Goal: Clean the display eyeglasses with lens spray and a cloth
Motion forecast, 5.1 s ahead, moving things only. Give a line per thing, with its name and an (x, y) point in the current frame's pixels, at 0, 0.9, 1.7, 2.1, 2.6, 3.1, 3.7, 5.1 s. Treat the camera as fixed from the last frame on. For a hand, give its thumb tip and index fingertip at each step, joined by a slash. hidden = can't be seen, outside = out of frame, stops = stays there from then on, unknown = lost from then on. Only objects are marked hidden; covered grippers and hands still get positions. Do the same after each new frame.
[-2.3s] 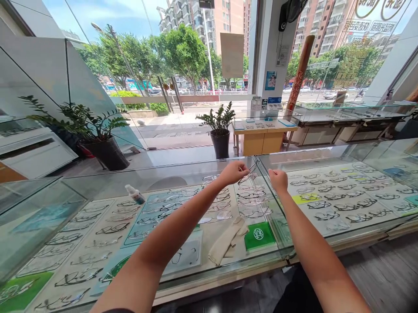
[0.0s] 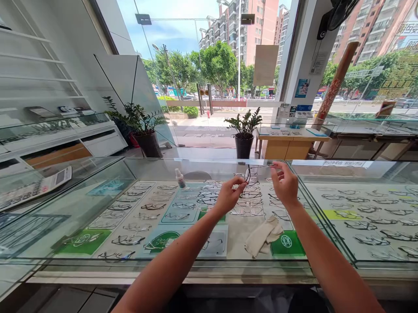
thin-rimmed round eyeglasses: (247, 178) (245, 176) (247, 179) (253, 178) (262, 172) (265, 171) (255, 179) (254, 175)
small spray bottle: (180, 178) (180, 178) (180, 178) (180, 178) (178, 175) (185, 167) (227, 180) (241, 187)
left hand: (247, 184)/(246, 187) (239, 176)/(238, 180) (247, 183)/(246, 186) (225, 168)/(227, 166) (189, 173)/(179, 171) (194, 165)/(192, 164) (221, 164)/(232, 184) (247, 185)/(243, 192)
right hand: (272, 170)/(272, 165) (261, 181)/(258, 173) (244, 190)/(242, 184) (250, 185)/(249, 179) (261, 177)/(258, 176) (263, 175)/(260, 174) (255, 181)/(249, 182) (256, 178)/(249, 179)

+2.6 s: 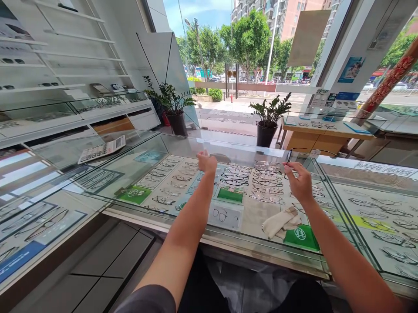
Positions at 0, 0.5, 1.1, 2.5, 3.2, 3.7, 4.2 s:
thin-rimmed round eyeglasses: (287, 163) (290, 161) (279, 168) (279, 164) (293, 162) (294, 160) (307, 155)
small spray bottle: (204, 154) (211, 147) (252, 165) (264, 173) (222, 159) (204, 153) (209, 155)
left hand: (213, 154)/(204, 150) (219, 146)/(218, 145) (248, 148)/(255, 169) (271, 172)/(265, 178) unknown
right hand: (286, 167)/(282, 166) (288, 166)/(284, 164) (279, 170)/(272, 170) (282, 167)/(273, 167) (295, 161)/(286, 162) (297, 160)/(287, 161) (311, 155)/(300, 155)

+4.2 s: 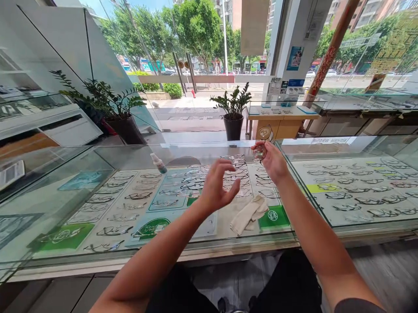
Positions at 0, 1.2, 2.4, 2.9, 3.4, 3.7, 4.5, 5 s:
thin-rimmed round eyeglasses: (263, 143) (260, 144) (257, 146) (257, 147) (249, 155) (245, 158) (239, 159) (241, 158)
beige cleaning cloth: (249, 215) (246, 214) (240, 222) (238, 190) (230, 177) (227, 176) (228, 176) (230, 177)
left hand: (234, 180)/(229, 174) (248, 198)/(244, 204) (245, 221)/(249, 222) (239, 182)/(234, 180) (231, 167)/(226, 171) (231, 166)/(224, 171) (227, 161)/(225, 167) (232, 171)/(233, 165)
right hand: (265, 143)/(256, 145) (262, 145)/(254, 146) (260, 147)/(252, 148) (259, 147)/(252, 150) (250, 155)/(241, 160) (247, 157)/(238, 161) (242, 160)/(234, 163) (244, 158)/(236, 160)

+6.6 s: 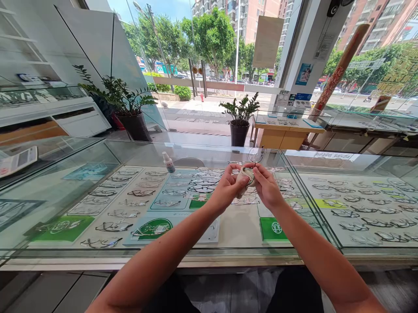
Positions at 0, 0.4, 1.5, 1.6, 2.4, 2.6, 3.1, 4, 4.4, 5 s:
thin-rimmed round eyeglasses: (253, 163) (252, 165) (251, 168) (251, 168) (252, 169) (250, 169) (250, 171) (254, 168) (249, 173) (244, 179)
beige cleaning cloth: (244, 181) (244, 182) (242, 185) (242, 185) (246, 184) (244, 186) (246, 185) (241, 179) (236, 174) (242, 173)
left hand: (251, 177)/(242, 171) (248, 173)/(244, 171) (247, 175)/(248, 173) (244, 172)/(247, 174) (253, 185)/(251, 182) (250, 177)/(247, 180) (249, 182)/(250, 182) (235, 164)/(239, 173) (231, 160)/(238, 167) (247, 176)/(243, 175)
right hand: (254, 168)/(246, 167) (253, 168)/(245, 166) (248, 174)/(245, 172) (249, 174)/(245, 172) (253, 170)/(250, 171) (250, 172)/(247, 173) (253, 169)/(250, 171) (258, 166)/(253, 167) (249, 172)/(245, 178) (245, 181)/(242, 183)

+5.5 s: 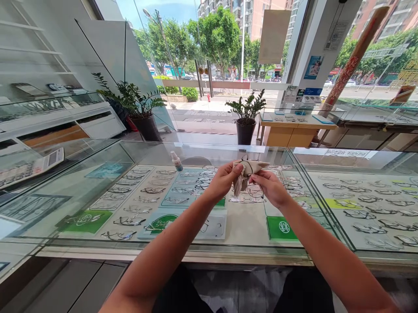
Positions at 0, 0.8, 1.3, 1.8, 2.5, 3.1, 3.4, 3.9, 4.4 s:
thin-rimmed round eyeglasses: (250, 177) (249, 178) (248, 180) (249, 176) (247, 182) (256, 171) (256, 176) (263, 172) (266, 166)
beige cleaning cloth: (246, 173) (245, 173) (244, 175) (247, 169) (242, 177) (239, 163) (247, 156) (251, 186) (264, 234)
left hand: (245, 166)/(247, 172) (243, 165)/(246, 172) (248, 168)/(243, 174) (247, 169)/(248, 164) (246, 165)/(243, 173) (233, 158)/(239, 153) (255, 180)/(261, 161) (246, 171)/(259, 174) (275, 224)/(276, 221)
right hand: (251, 176)/(249, 180) (250, 176)/(249, 181) (245, 182)/(242, 181) (253, 174)/(252, 178) (244, 183)/(241, 182) (257, 169)/(255, 177) (253, 173)/(255, 182) (275, 158)/(272, 163) (278, 160)/(277, 165)

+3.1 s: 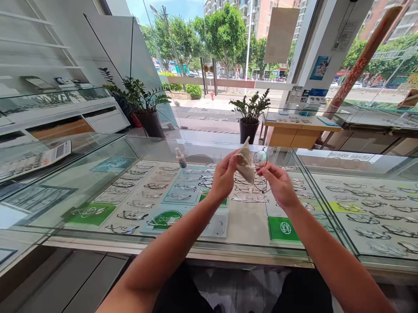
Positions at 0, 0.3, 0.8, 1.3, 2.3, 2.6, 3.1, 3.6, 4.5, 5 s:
thin-rimmed round eyeglasses: (261, 171) (260, 175) (268, 172) (271, 166) (276, 170) (272, 109) (267, 108) stops
beige cleaning cloth: (245, 163) (254, 155) (256, 185) (267, 234) (262, 225) stops
left hand: (238, 157)/(244, 152) (259, 180)/(266, 161) (252, 170)/(263, 174) (278, 225)/(279, 221) (265, 174)/(263, 146) (261, 118)/(246, 83) (255, 113)/(237, 89) (256, 112)/(237, 92) (257, 113)/(235, 97) (258, 114)/(237, 99)
right hand: (262, 169)/(260, 176) (258, 173)/(259, 182) (280, 158)/(277, 163) (283, 161)/(282, 166) (286, 167)/(275, 176) (327, 108)/(299, 99) (273, 120)/(294, 94) (277, 117)/(294, 102) (281, 115)/(296, 99) (282, 117)/(294, 102)

